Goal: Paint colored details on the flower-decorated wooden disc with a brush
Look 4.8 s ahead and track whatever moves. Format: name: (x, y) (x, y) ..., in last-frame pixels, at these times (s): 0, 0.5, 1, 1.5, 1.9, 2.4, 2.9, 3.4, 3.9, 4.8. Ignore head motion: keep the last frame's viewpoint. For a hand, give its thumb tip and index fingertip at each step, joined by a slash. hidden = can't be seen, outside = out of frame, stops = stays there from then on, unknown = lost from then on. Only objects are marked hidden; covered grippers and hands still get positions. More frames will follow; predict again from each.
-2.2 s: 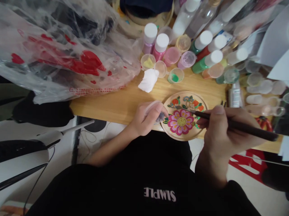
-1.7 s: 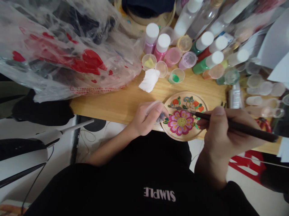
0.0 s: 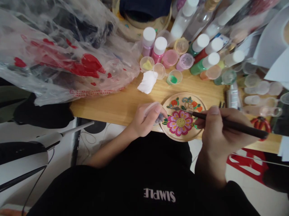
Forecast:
dark-handled painting spatula: (224, 122) (228, 123) (226, 123) (234, 125) (219, 139) (201, 152) (212, 131) (209, 143) (199, 138) (198, 137)
right hand: (211, 108)/(203, 118) (210, 107)/(203, 118) (207, 106)/(200, 114) (222, 114)/(221, 119) (211, 131)/(212, 127) (187, 145)/(187, 145) (219, 125)/(209, 130) (200, 134)/(203, 131) (191, 132)/(191, 129) (190, 131)/(190, 130)

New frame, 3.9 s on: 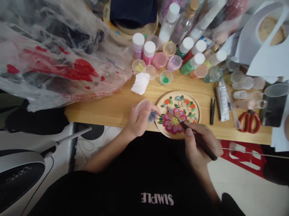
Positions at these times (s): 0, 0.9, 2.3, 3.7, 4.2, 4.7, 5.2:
dark-handled painting spatula: (192, 134) (191, 133) (195, 134) (245, 129) (257, 126) (185, 130) (187, 124)
left hand: (153, 101)/(160, 119) (152, 101)/(160, 119) (154, 100)/(161, 119) (160, 99)/(154, 114) (153, 98)/(154, 116) (153, 100)/(159, 116) (155, 100)/(161, 117)
right hand: (185, 128)/(185, 125) (184, 128)/(183, 126) (186, 128)/(185, 125) (260, 125)/(239, 122) (283, 130)/(258, 123) (174, 130)/(171, 128) (175, 120)/(172, 123)

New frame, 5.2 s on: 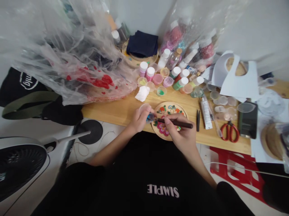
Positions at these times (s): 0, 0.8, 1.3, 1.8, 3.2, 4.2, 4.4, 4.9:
dark-handled painting spatula: (172, 122) (196, 114) (215, 99) (193, 93) (215, 118) (216, 122) (216, 121) (213, 119)
small lidded cup of blue paint: (150, 117) (158, 113) (172, 106) (144, 98) (147, 98) (180, 94) (179, 94) (176, 92)
left hand: (151, 105)/(156, 119) (163, 95)/(162, 115) (186, 75)/(179, 105) (144, 76)/(148, 98) (155, 102)/(148, 92) (178, 99)/(181, 81) (177, 99)/(180, 83) (173, 97)/(177, 82)
right hand: (164, 119)/(162, 121) (184, 109)/(183, 114) (226, 81)/(217, 96) (203, 88)/(193, 94) (217, 126)/(214, 121) (221, 131)/(214, 125) (221, 130)/(215, 124) (217, 127)/(214, 123)

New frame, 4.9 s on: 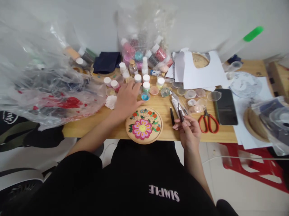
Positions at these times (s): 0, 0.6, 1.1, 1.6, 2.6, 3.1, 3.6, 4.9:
dark-handled painting spatula: (181, 115) (178, 114) (180, 116) (180, 116) (138, 94) (138, 90) (134, 95) hidden
small lidded cup of green paint: (130, 99) (130, 99) (127, 100) (125, 102) (137, 104) (135, 103) (115, 111) (128, 126)
left hand: (144, 101)/(143, 87) (126, 104)/(125, 97) (126, 104)/(124, 101) (123, 106)/(121, 105) (135, 108)/(129, 106) (137, 110)/(126, 90) (108, 118)/(113, 105) (116, 141)/(126, 114)
right hand: (183, 122)/(184, 118) (182, 120)/(182, 117) (183, 122)/(181, 117) (184, 121)/(182, 117) (140, 97)/(142, 92) (141, 97)/(142, 90) (143, 101)/(142, 97) unknown

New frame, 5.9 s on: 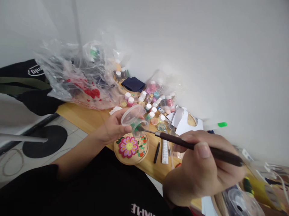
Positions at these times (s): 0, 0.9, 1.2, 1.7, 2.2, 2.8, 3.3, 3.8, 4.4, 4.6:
dark-handled painting spatula: (190, 146) (165, 119) (145, 118) (136, 123) (137, 122) (138, 123) (140, 124) (142, 124) (146, 130) (146, 130)
small lidded cup of green paint: (140, 128) (130, 123) (121, 120) (119, 123) (120, 123) (120, 123) (120, 124) (119, 123) stops
left hand: (136, 129)/(141, 120) (124, 125)/(131, 116) (117, 121)/(123, 116) (115, 122)/(119, 117) (116, 122)/(120, 117) (117, 121)/(120, 118) (117, 121)/(120, 118) (117, 119)/(119, 118) (115, 117)/(118, 116) (115, 117)/(118, 116)
right hand: (192, 140)/(182, 142) (173, 109)/(169, 116) (149, 110)/(147, 115) (139, 118)/(139, 122) (142, 118)/(141, 122) (142, 118)/(142, 122) (145, 118)/(145, 124) (148, 119)/(148, 124) (150, 125)/(150, 130) (149, 125)/(149, 130)

